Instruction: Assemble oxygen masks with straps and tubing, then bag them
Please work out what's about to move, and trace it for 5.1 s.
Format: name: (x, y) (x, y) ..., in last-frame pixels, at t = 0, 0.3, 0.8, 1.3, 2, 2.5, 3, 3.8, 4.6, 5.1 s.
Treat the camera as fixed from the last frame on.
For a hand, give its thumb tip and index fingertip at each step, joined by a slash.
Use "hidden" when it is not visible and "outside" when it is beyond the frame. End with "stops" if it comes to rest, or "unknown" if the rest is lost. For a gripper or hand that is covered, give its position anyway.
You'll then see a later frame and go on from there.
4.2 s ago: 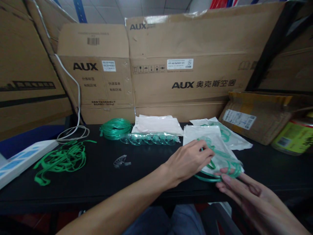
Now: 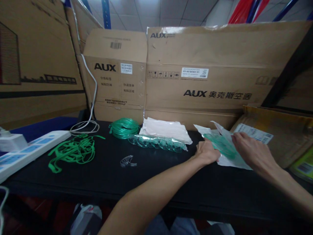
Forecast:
white and clear packaging pouch: (229, 136) (241, 145) stops
clear green oxygen mask: (179, 146) (179, 146) (179, 146) (180, 147) (183, 146) (188, 143) (174, 166) (165, 176) (167, 178) (172, 171)
small metal nose clip: hidden hidden hidden hidden hidden hidden hidden (154, 176) (154, 173) (158, 162)
left hand: (217, 153)/(209, 143) (228, 163)/(219, 150) (173, 139)/(173, 135) (173, 143)/(175, 140) (173, 144)/(175, 138) (173, 144)/(174, 141) (141, 146)/(143, 146) (150, 173)/(153, 177) (156, 176)/(156, 170) (160, 164)/(158, 172)
right hand: (234, 139)/(232, 144) (229, 143)/(225, 135) (176, 138)/(175, 133) (175, 149)/(176, 140) (180, 146)/(180, 141) (185, 142)/(184, 137) (177, 165)/(169, 159) (163, 183)/(158, 170) (164, 186)/(159, 174) (166, 177)/(164, 167)

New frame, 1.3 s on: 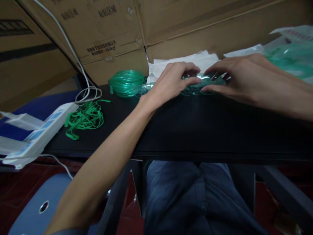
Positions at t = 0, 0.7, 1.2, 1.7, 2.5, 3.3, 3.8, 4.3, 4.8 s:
clear green oxygen mask: (211, 84) (216, 81) (227, 71) (209, 110) (191, 126) (196, 128) (208, 118) (205, 112) (209, 112)
small metal nose clip: hidden hidden hidden hidden (174, 128) (173, 125) (177, 110) (182, 107) (184, 107)
left hand: (198, 80)/(201, 75) (199, 81)/(201, 72) (198, 81)/(200, 77) (144, 92)/(149, 93) (167, 126)/(173, 130) (177, 128)/(176, 121) (182, 111)/(179, 122) (183, 110)/(182, 122) (184, 108)/(184, 119)
right hand: (202, 88)/(203, 75) (211, 83)/(209, 74) (223, 70)/(219, 65) (218, 106)/(198, 100) (189, 134)/(179, 121) (193, 140)/(182, 125) (196, 129)/(191, 114) (214, 102)/(194, 96) (216, 98)/(197, 105)

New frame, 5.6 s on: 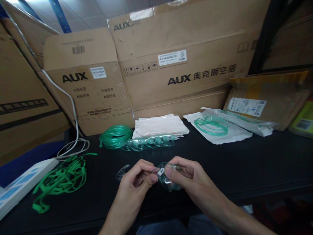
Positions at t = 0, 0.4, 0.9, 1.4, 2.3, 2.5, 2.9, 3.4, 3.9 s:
clear green oxygen mask: (169, 176) (170, 177) (171, 178) (171, 178) (167, 172) (167, 172) (167, 175) (166, 173) (163, 182)
small metal nose clip: (160, 172) (161, 172) (164, 173) (165, 173) (160, 169) (160, 169) (161, 173) (164, 172) (162, 178)
left hand: (158, 173)/(156, 178) (159, 174)/(157, 180) (160, 176)/(159, 183) (161, 174)/(161, 185) (164, 174)/(163, 181) (165, 176)/(163, 180) (163, 180)/(161, 185) (156, 174)/(155, 166) (154, 175)/(155, 179)
right hand: (163, 171)/(165, 177) (164, 174)/(165, 179) (165, 177)/(167, 181) (168, 173)/(169, 178) (161, 185)/(159, 168) (160, 188)/(158, 167) (163, 185)/(159, 172) (161, 187)/(157, 168) (162, 198)/(160, 176)

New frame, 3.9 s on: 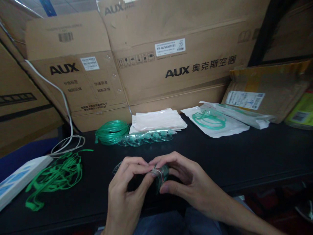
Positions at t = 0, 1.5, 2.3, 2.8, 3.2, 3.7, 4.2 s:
clear green oxygen mask: (160, 176) (157, 180) (149, 185) (148, 185) (150, 184) (151, 177) (151, 180)
green elastic strap: hidden hidden hidden hidden hidden (66, 165) (55, 167)
left hand: (151, 170)/(152, 174) (149, 174)/(150, 180) (149, 175)/(148, 178) (150, 171)/(152, 168) (154, 170)/(157, 168) (77, 164)/(70, 176) (50, 152)/(50, 157)
right hand: (158, 193)/(156, 171) (155, 209)/(154, 170) (164, 188)/(149, 183) (164, 184)/(152, 177) unknown

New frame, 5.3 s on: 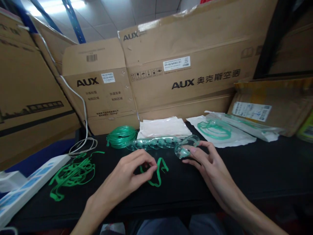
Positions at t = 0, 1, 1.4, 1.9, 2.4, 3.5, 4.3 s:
clear green oxygen mask: (186, 148) (185, 150) (183, 151) (184, 150) (184, 150) (181, 150) (179, 155)
green elastic strap: (158, 172) (153, 177) (152, 176) (154, 180) (156, 181) (154, 169) (143, 182)
left hand: (154, 167)/(155, 170) (163, 155)/(165, 156) (167, 154)/(168, 154) (167, 155)/(169, 156) (167, 164)/(172, 160) (169, 151)/(169, 151) (169, 151)/(171, 149)
right hand: (192, 146)/(197, 144) (189, 150)/(193, 145) (185, 151)/(188, 147) (186, 151)/(190, 146) (185, 151)/(190, 146) (183, 153)/(188, 146) (180, 157)/(188, 153)

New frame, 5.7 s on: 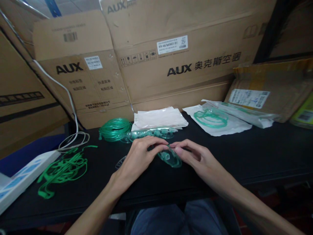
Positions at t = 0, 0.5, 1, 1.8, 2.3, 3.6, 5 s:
clear green oxygen mask: (170, 156) (171, 161) (167, 163) (165, 164) (165, 165) (164, 165) (159, 158)
green elastic strap: hidden (131, 151) (131, 150) (131, 149) (131, 149) (130, 150) (129, 169)
left hand: (167, 147)/(169, 146) (169, 151)/(174, 152) (177, 160)/(176, 151) (166, 161)/(171, 154) (167, 161)/(172, 154) (167, 160)/(172, 153) (141, 138)/(141, 139)
right hand: (174, 152)/(175, 153) (173, 153)/(174, 155) (174, 156)/(173, 158) (176, 159)/(173, 163) (179, 162)/(176, 165) (183, 164)/(178, 168) (164, 170)/(148, 158)

